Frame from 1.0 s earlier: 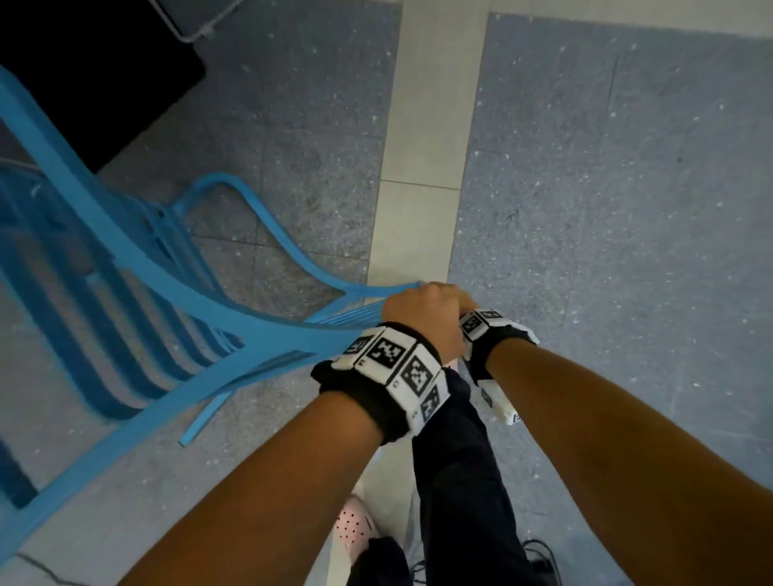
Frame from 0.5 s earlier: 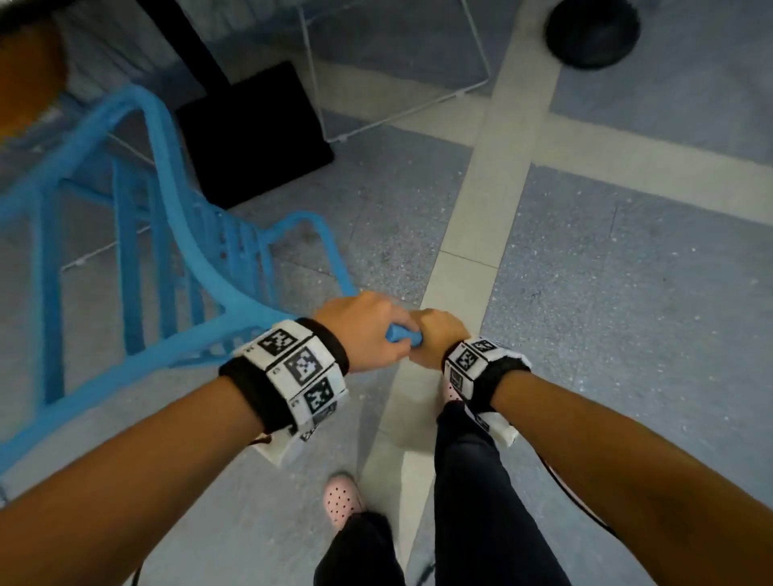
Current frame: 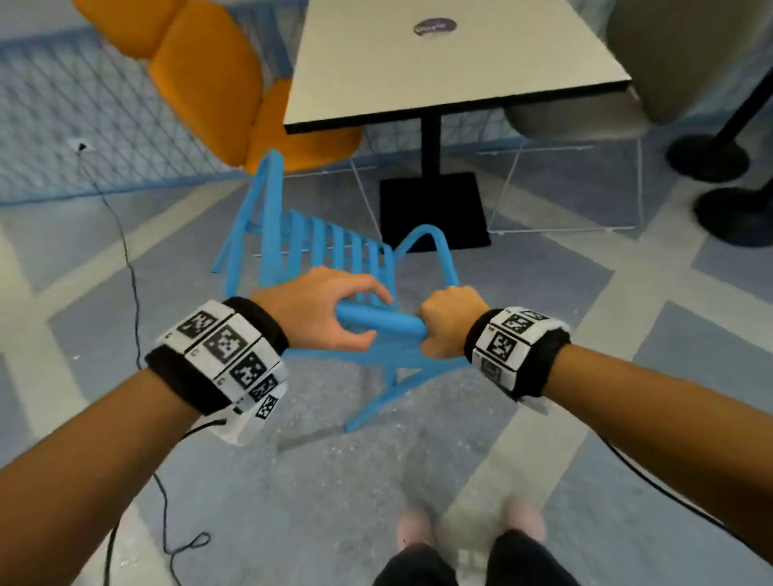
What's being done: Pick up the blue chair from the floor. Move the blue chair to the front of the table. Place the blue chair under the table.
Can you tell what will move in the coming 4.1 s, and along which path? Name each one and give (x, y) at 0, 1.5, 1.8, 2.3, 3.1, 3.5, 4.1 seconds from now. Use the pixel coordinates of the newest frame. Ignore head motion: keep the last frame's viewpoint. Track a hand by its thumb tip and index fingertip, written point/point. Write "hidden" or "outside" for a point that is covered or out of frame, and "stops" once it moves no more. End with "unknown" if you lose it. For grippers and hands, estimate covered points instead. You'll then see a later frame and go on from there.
blue slatted chair: (341, 275) (240, 376) (271, 373) (408, 370) (523, 316) (497, 252) (461, 192)
left hand: (376, 335)/(390, 312) (248, 449)/(239, 449) (266, 447)/(252, 452) (402, 449)/(375, 462) (465, 382)/(438, 388) (444, 310)/(421, 319) (418, 236)/(402, 247)
right hand: (423, 340)/(426, 332) (347, 368)/(335, 345) (365, 356)/(364, 354) (519, 401)/(517, 391) (620, 380)/(629, 371) (595, 333)/(606, 314) (550, 260)/(557, 245)

